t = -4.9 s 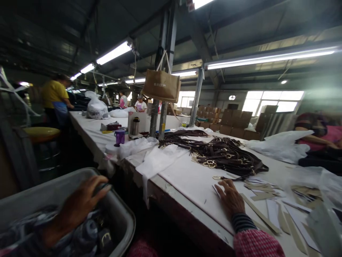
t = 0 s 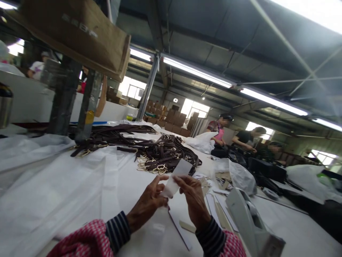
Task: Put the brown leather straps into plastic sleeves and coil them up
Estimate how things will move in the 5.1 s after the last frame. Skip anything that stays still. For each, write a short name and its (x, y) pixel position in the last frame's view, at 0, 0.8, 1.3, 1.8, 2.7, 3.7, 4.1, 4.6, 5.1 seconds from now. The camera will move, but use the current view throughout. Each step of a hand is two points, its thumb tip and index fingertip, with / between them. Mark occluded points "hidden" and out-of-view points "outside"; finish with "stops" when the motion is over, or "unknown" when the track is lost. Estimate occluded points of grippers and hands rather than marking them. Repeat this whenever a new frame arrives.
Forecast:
brown leather strap with gold clasps: (185, 183) (185, 183) (185, 187) (184, 202) outside outside outside outside outside
long translucent plastic sleeve: (165, 203) (161, 215) (162, 218) (164, 228) outside outside outside outside outside
left hand: (171, 199)/(171, 179) (170, 187)/(166, 196) (171, 190)/(169, 199) (171, 194)/(171, 201) outside outside outside outside outside
right hand: (174, 177)/(171, 179) (181, 178)/(180, 183) (186, 172)/(188, 172) unknown

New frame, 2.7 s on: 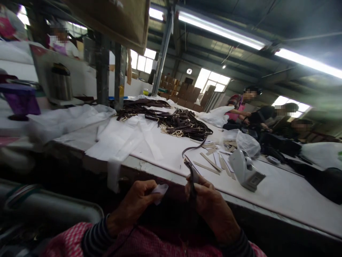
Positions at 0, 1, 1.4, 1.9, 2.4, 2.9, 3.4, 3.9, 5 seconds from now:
brown leather strap with gold clasps: (192, 178) (197, 165) (198, 165) (198, 166) (195, 167) (195, 162) (182, 174) (184, 171) (181, 167)
long translucent plastic sleeve: (159, 193) (165, 201) (166, 201) (165, 201) (170, 194) (167, 193) (157, 193) (155, 200) (161, 185)
left hand: (165, 193)/(158, 200) (167, 203)/(164, 210) (167, 204)/(164, 210) (168, 202)/(164, 209) (169, 196)/(173, 196) (173, 179)/(171, 189) (160, 179)/(159, 190) (164, 180)/(163, 192) (174, 185)/(172, 177)
right hand: (194, 186)/(188, 179) (197, 158)/(196, 151) (199, 158)/(198, 151) (199, 158)/(198, 152) (200, 159)/(198, 152) (194, 165)/(193, 157) (191, 169)/(182, 165) (196, 161)/(191, 160) (187, 156)/(186, 159)

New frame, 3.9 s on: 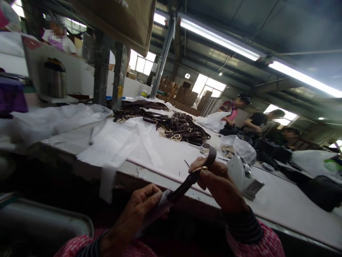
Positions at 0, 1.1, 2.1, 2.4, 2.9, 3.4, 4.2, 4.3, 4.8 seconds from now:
brown leather strap with gold clasps: (188, 182) (184, 177) (196, 174) (194, 175) (191, 167) (194, 152) (197, 108) (196, 106) (187, 132)
long translucent plastic sleeve: (155, 213) (162, 196) (178, 190) (161, 207) (159, 211) (163, 193) (165, 165) (162, 163) (135, 189)
left hand: (165, 190)/(163, 203) (175, 196)/(173, 187) (199, 204)/(200, 180) (194, 197)/(188, 181) (195, 183)/(187, 174) (194, 167)/(185, 162) (207, 131)/(198, 117) (211, 122)/(200, 112) (187, 153)/(167, 150)
right hand: (201, 171)/(196, 170) (191, 165)/(190, 168) (189, 181)/(186, 171) (198, 162)/(191, 168) (213, 143)/(199, 145) (219, 124)/(208, 125) (195, 111)/(195, 101) (204, 93)/(201, 91) unknown

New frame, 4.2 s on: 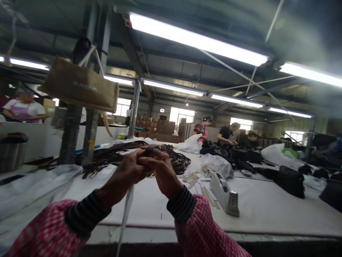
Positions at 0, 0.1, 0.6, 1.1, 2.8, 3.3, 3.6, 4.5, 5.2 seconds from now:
brown leather strap with gold clasps: (146, 153) (147, 151) (137, 175) (153, 149) (156, 159) (164, 168) (163, 162) (154, 188) (168, 206)
long translucent plastic sleeve: (127, 211) (122, 209) (89, 245) (134, 212) (140, 192) (160, 185) (159, 180) (153, 193) (170, 212)
left hand: (158, 167)/(153, 157) (159, 160)/(153, 153) (135, 193)/(123, 196) (174, 156)/(160, 156) (184, 124)/(178, 141) (182, 144)/(183, 165) (176, 140)/(181, 160) (171, 150)/(170, 170) (152, 187)/(166, 212)
right hand: (141, 157)/(142, 150) (150, 141)/(150, 139) unknown

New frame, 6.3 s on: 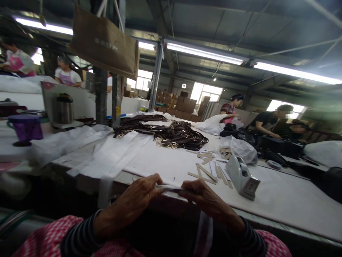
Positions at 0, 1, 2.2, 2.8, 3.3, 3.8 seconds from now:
brown leather strap with gold clasps: (174, 189) (176, 207) (173, 201) (177, 210) (176, 220) (179, 187)
long translucent plastic sleeve: (174, 189) (176, 207) (173, 201) (177, 210) (176, 220) (180, 186)
left hand: (165, 189)/(162, 191) (169, 195)/(163, 216) (179, 191)/(175, 199) (184, 222)/(174, 231) unknown

